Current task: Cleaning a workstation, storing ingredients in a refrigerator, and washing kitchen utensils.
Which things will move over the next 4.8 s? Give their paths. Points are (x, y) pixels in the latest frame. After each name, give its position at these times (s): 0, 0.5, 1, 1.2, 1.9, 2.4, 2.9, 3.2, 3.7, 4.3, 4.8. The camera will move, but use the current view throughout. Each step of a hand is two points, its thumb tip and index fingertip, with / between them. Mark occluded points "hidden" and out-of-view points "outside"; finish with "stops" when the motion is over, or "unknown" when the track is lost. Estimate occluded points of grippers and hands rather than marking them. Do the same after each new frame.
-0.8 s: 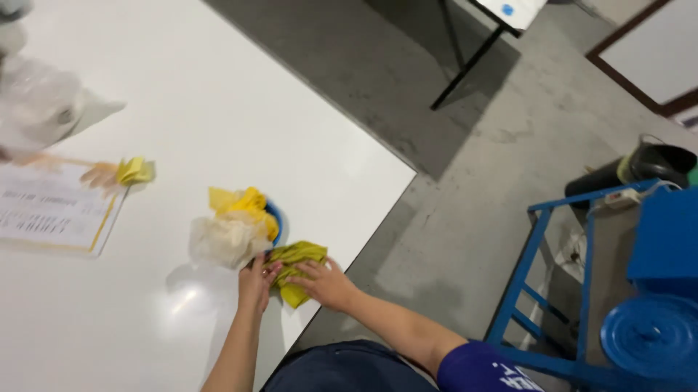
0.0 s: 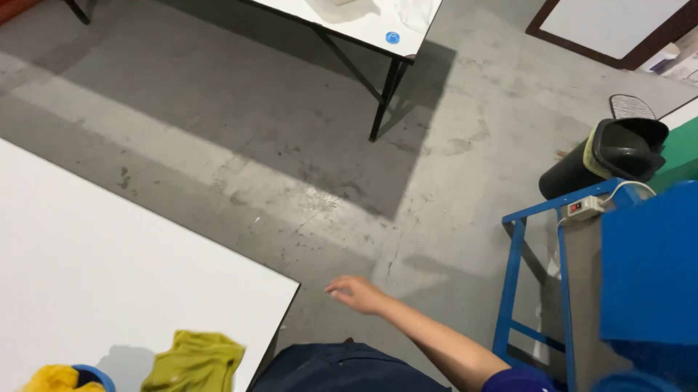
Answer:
blue bowl with yellow and white bags: (68, 382) (193, 175) (348, 37) (362, 34) (367, 43) (376, 24) (381, 18) (383, 21) outside stops
clear plastic bag: (416, 13) (416, 13) (416, 13) (416, 13) (416, 13) (416, 13) (416, 13) (416, 13) (416, 13) outside outside
left hand: (101, 376)/(102, 365) (209, 176)/(207, 179) (354, 45)/(353, 49) (369, 30)/(366, 36) (367, 27)/(365, 33) (390, 4)/outside outside outside outside outside outside
right hand: (330, 299)/(323, 296) (394, 174)/(389, 171) (472, 116)/(469, 115) (480, 72)/(476, 73) outside (403, 0)/outside outside outside outside (428, 5)/outside outside

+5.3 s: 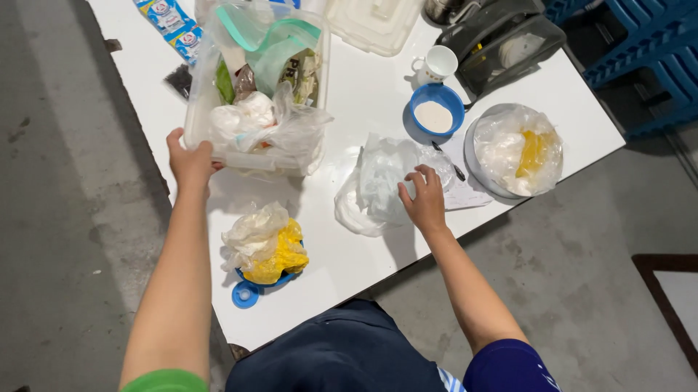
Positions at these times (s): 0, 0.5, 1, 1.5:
pale blue plastic bag: (388, 176) (406, 199) stops
clear plastic bin of ingredients: (260, 89) (308, 97) (364, 84) (344, 99)
left hand: (206, 144)/(188, 130) (287, 164)/(261, 141) (334, 150)/(308, 127) (202, 209)/(182, 187)
right hand: (399, 185)/(406, 179) (387, 169)/(388, 160) (395, 184)/(392, 171) (386, 202)/(378, 191)

